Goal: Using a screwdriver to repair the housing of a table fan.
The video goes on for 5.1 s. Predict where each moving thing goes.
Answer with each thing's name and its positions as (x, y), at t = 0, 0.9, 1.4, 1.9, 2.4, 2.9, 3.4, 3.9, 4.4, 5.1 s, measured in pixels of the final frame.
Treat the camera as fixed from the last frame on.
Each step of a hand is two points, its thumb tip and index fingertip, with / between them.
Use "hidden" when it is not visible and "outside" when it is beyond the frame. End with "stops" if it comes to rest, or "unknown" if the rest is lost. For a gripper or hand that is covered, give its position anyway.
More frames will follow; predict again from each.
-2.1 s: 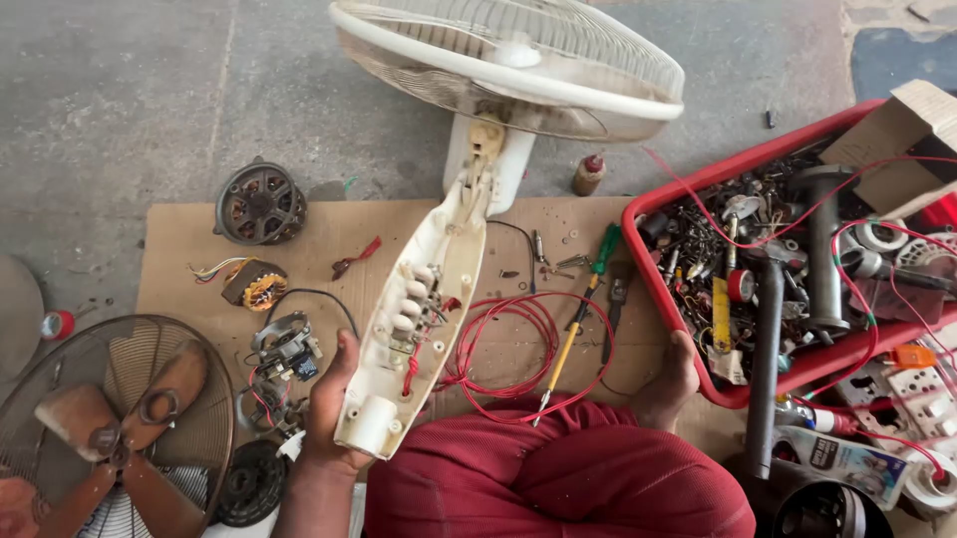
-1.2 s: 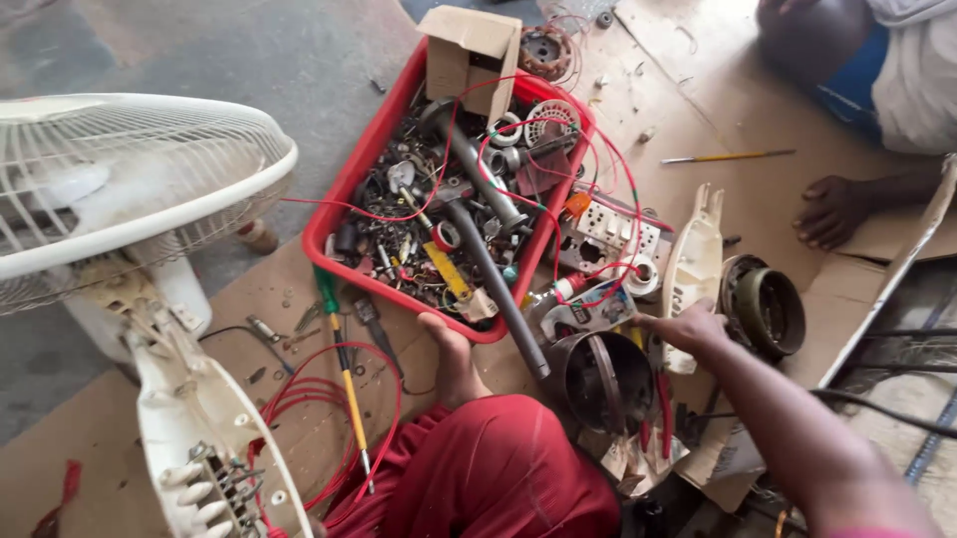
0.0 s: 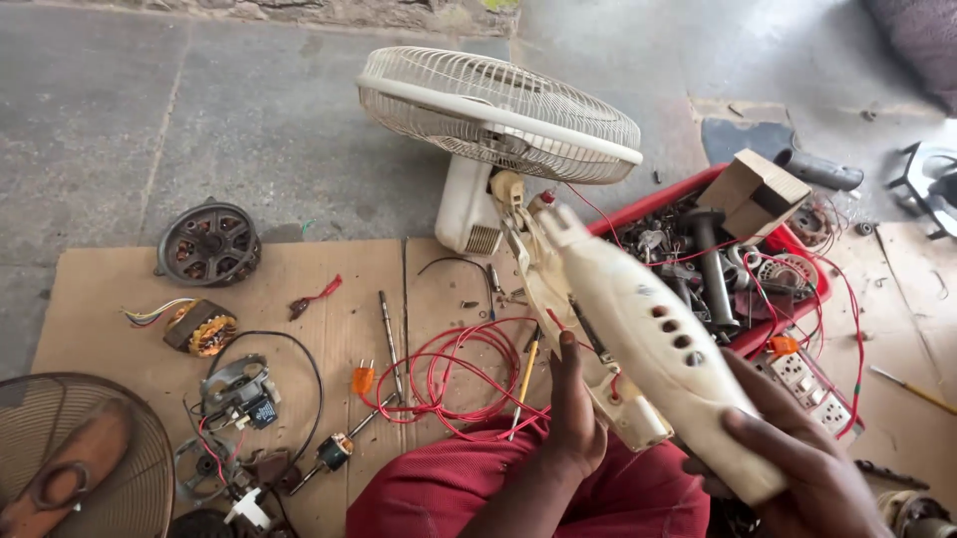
white table fan: (508, 194) (494, 196) (489, 195) (494, 202) (498, 199) (497, 194) (504, 201) stops
cream plastic housing cover with button holes: (658, 344) (592, 319) (575, 318) (578, 327) (572, 328) (607, 292) (615, 293) (620, 291) (621, 290) (592, 323)
left hand: (561, 340)/(573, 321) (541, 344)/(588, 323) (537, 341)/(588, 318) (575, 344)/(595, 331) (542, 329)/(589, 321) (549, 330)/(599, 328) (617, 346)/(597, 325) (575, 317)/(592, 313) (578, 303)/(588, 307) (534, 292)/(593, 291)
right hand: (741, 419)/(728, 361) (626, 423)/(630, 324) (606, 416)/(600, 320) (608, 368)/(604, 321) (597, 410)/(606, 328) (636, 355)/(656, 282) (644, 344)/(662, 293) (649, 340)/(669, 289) (645, 335)/(666, 281) (603, 394)/(631, 324)

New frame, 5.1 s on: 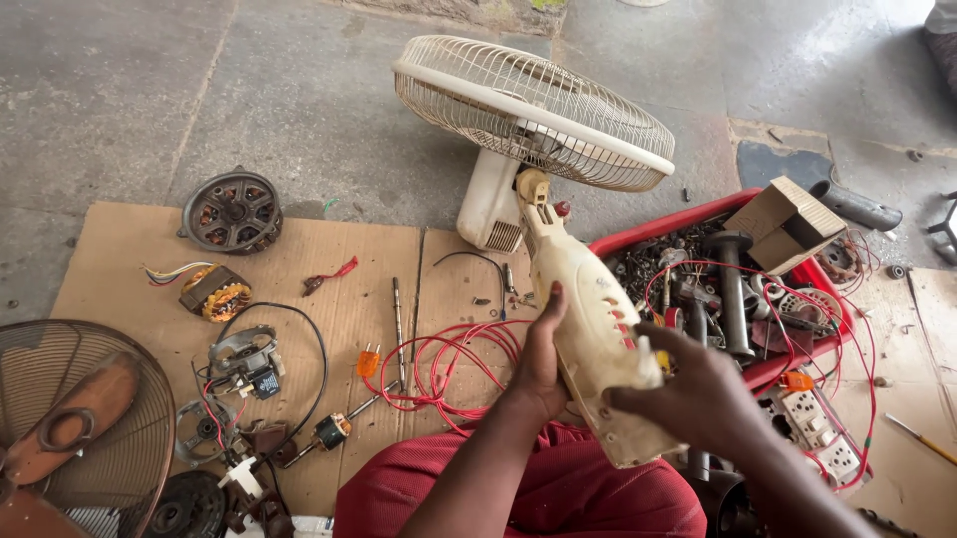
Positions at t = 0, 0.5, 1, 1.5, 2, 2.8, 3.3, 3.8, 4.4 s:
white table fan: (532, 190) (545, 193) (546, 204) (548, 210) (551, 209) (555, 212) (548, 216) (536, 213) (534, 205)
cream plastic housing cover with button holes: (601, 321) (590, 330) (601, 338) (612, 340) (602, 344) (601, 344) (595, 343) (590, 332) (592, 331)
left hand: (549, 283)/(606, 291) (600, 309)/(596, 311) (578, 313)/(598, 319) (550, 325)/(601, 326) (553, 328)/(595, 328) (585, 330)/(591, 332) (618, 358)/(593, 345) (606, 345)/(598, 327) (577, 325)/(588, 324)
right hand: (606, 390)/(640, 327) (586, 423)/(625, 354) (602, 434)/(643, 360) (627, 439)/(650, 358) (605, 442)/(637, 372) (612, 414)/(635, 369) (604, 416)/(634, 361) (634, 405)/(640, 366) (650, 451)/(641, 413)

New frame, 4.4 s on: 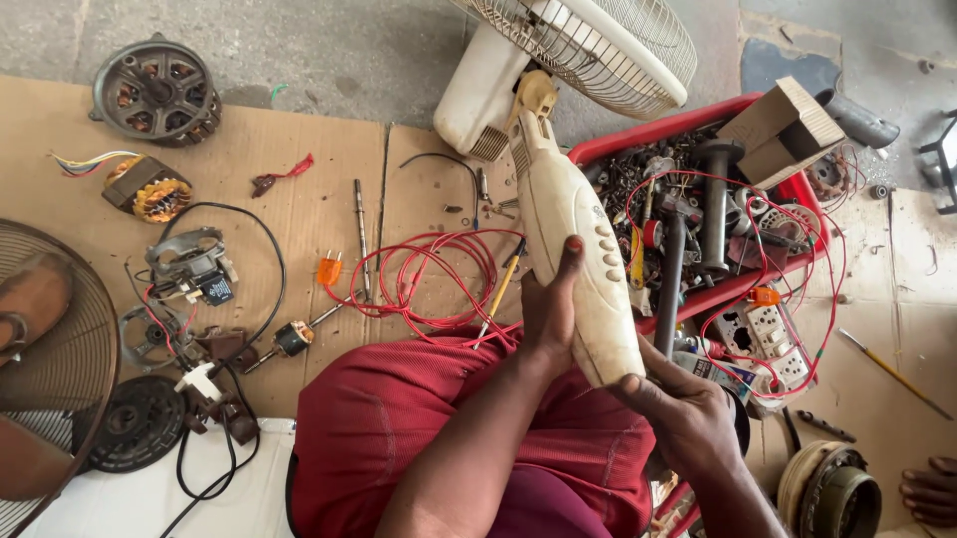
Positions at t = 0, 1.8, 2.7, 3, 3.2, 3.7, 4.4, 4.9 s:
white table fan: (537, 97) (543, 133) (543, 123) (549, 121) (552, 119) (543, 108) stops
cream plastic housing cover with button holes: (586, 251) (569, 260) (572, 258) (575, 249) (580, 248) (592, 241) (595, 247) (598, 249)
right hand: (634, 377)/(627, 338) (544, 165)/(525, 180) (535, 185)/(556, 210) (533, 193)/(556, 215) (545, 200)/(571, 207) (568, 223)/(590, 185) (560, 206)/(590, 180) (562, 209)/(598, 177)

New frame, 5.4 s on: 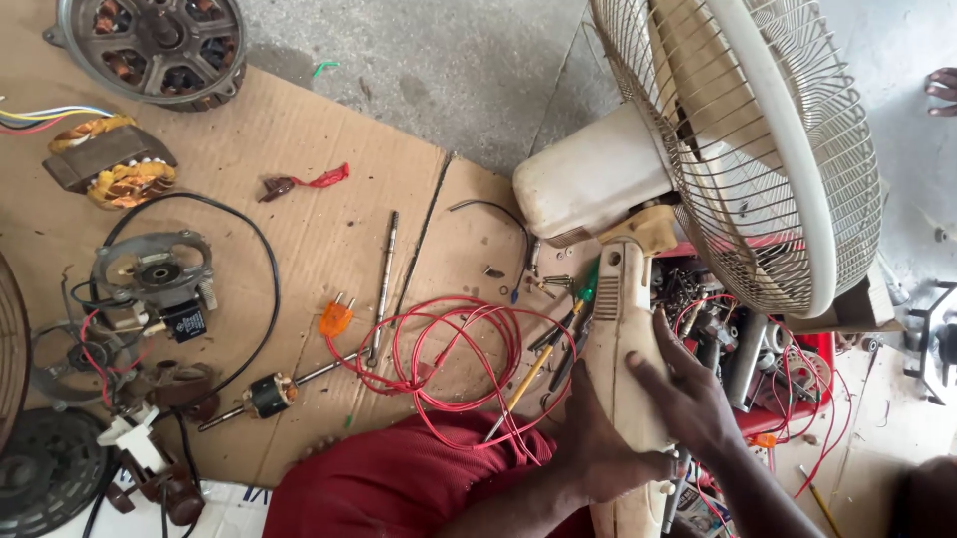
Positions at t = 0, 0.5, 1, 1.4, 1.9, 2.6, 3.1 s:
cream plastic housing cover with button holes: (643, 411) (637, 412) (643, 406) (698, 405) (723, 402) (667, 402) (668, 405)
left hand: (677, 465)/(605, 359) (685, 445)/(607, 358) (622, 376)/(614, 355) (615, 381)/(621, 369) (620, 379)/(630, 372) (623, 370)/(614, 369) (656, 378)/(624, 352)
right hand: (626, 364)/(659, 319) (651, 346)/(654, 321) (621, 478)/(678, 386) (681, 462)/(725, 376) (723, 454)/(750, 366) (653, 459)/(704, 379) (651, 447)/(702, 376)

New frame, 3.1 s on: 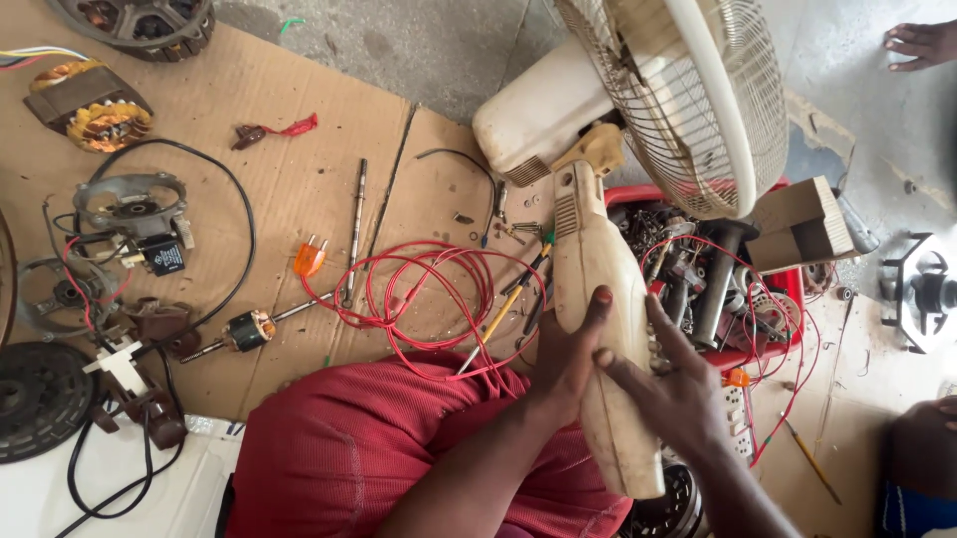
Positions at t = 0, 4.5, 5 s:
white table fan: (601, 149) (555, 46) (460, 85)
right hand: (604, 365)/(655, 303) (559, 58)/(532, 71) (431, 95)/(448, 117)

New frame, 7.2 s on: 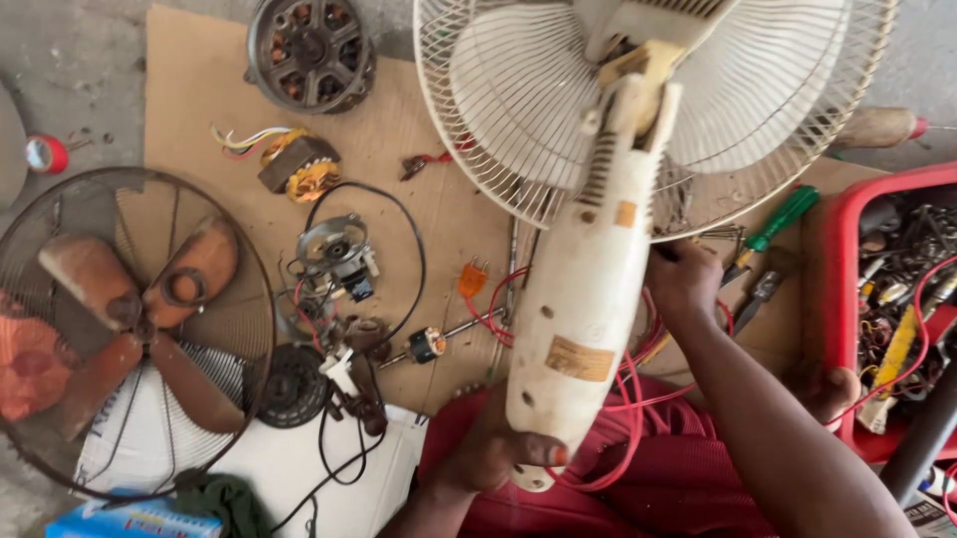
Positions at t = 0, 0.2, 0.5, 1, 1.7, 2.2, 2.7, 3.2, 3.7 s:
white table fan: (643, 90) (662, 86) (646, 105) (646, 139) (660, 146) (649, 132) (638, 136) (637, 138) (638, 120)
small screw: hidden hidden hidden hidden hidden hidden (705, 390) (621, 411) hidden
left hand: (558, 454)/(576, 377) (595, 472)/(603, 384) (586, 463)/(600, 398) (593, 465)/(612, 403) (601, 476)/(623, 406) (596, 464)/(608, 402) (579, 465)/(599, 394) (581, 458)/(600, 389) (575, 456)/(596, 388)
right hand: (644, 248)/(651, 241) (643, 235)/(644, 236) (669, 222)/(655, 224) (712, 426)/(721, 403) (604, 511)/(606, 452) (706, 355)/(709, 334) (725, 380)/(724, 370) (633, 418)/(637, 412) (716, 345)/(719, 333)

